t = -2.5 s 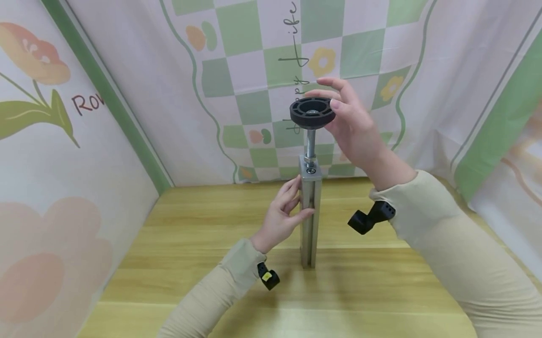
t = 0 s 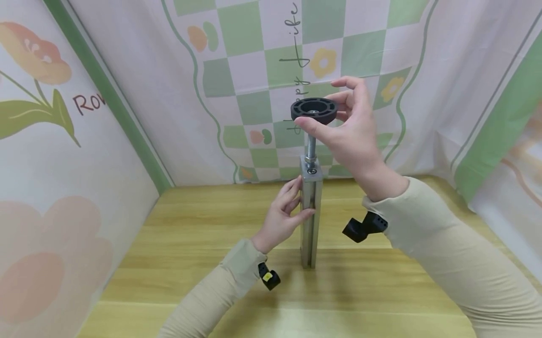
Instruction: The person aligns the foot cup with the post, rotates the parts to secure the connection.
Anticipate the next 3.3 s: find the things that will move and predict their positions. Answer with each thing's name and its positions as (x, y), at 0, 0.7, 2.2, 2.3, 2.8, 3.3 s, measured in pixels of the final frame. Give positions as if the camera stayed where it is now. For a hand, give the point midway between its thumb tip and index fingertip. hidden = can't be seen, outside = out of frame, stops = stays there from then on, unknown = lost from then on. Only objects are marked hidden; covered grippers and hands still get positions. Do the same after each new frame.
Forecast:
right hand: (325, 102) (335, 88) (332, 100) (331, 101) (329, 100) (333, 89)

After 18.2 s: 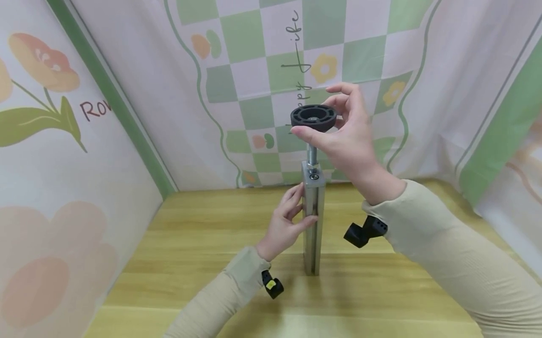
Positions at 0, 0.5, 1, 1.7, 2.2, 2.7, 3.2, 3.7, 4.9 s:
right hand: (321, 111) (330, 102) (334, 95) (336, 99) (334, 103) (333, 109) (331, 112) (328, 113) (325, 110)

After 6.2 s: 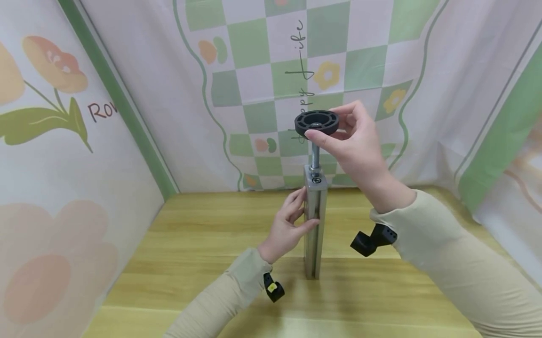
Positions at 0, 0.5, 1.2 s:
right hand: (329, 124) (332, 122) (330, 107)

